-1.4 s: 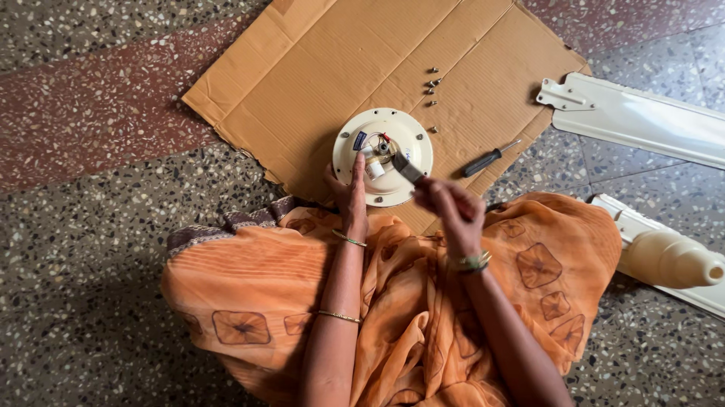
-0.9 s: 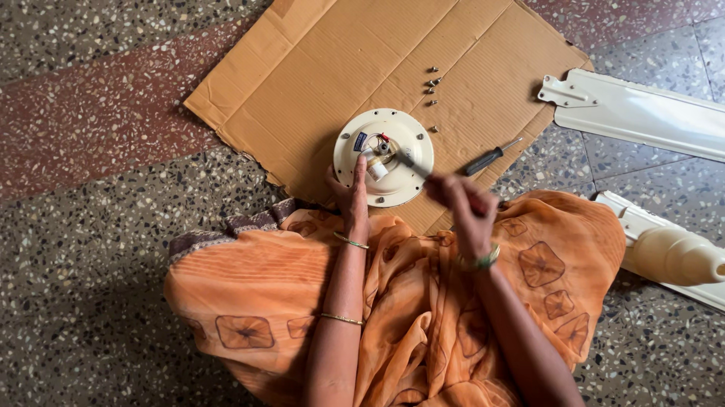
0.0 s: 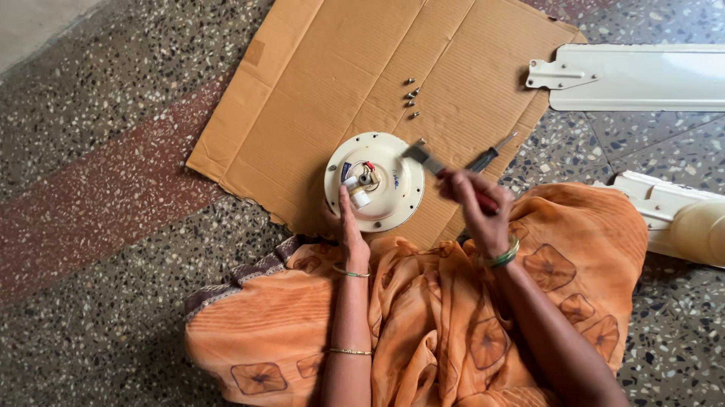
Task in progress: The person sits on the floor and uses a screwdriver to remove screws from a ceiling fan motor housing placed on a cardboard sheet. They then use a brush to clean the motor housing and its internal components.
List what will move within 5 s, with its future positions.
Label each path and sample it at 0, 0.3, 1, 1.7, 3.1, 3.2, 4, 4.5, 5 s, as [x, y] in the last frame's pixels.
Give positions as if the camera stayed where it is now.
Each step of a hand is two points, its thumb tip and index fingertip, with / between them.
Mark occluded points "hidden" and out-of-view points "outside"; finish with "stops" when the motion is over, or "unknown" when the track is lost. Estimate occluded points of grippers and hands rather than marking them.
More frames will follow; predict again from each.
red-handled paintbrush: [445, 174] [406, 220] [419, 200] [411, 206] [414, 208] [408, 212] [422, 198] [425, 211] [419, 196]
small white cylindrical fan capacitor: [358, 196] [358, 195] [356, 196] [354, 196] [346, 172] [348, 165] [379, 181] [373, 191] [354, 192]
right hand: [457, 176]/[445, 171] [421, 220]/[410, 215] [434, 200]/[419, 196] [419, 207]/[412, 201] [426, 206]/[418, 203] [418, 213]/[410, 211] [431, 197]/[422, 194] [437, 207]/[429, 210] [428, 193]/[419, 194]

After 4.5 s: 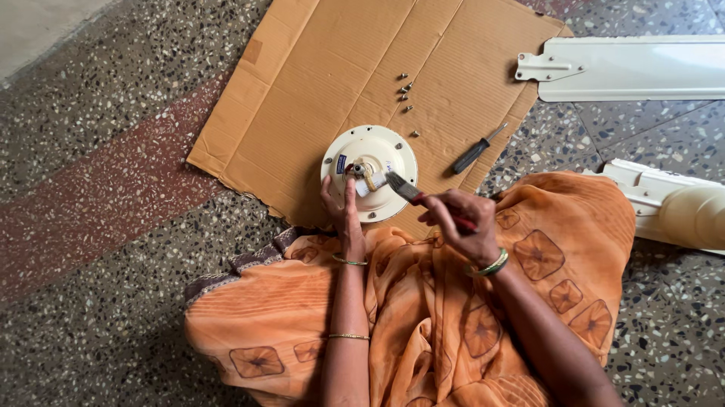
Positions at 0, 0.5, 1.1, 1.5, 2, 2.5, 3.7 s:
red-handled paintbrush: [423, 200] [416, 186] [416, 180] [410, 200] [423, 194] [440, 184] [391, 221]
small white cylindrical fan capacitor: [370, 182] [355, 187] stops
right hand: [433, 196]/[426, 200] [424, 182]/[416, 184] [419, 177]/[416, 177] [418, 198]/[412, 201] [432, 187]/[426, 190] [441, 184]/[433, 185] [399, 220]/[398, 222]

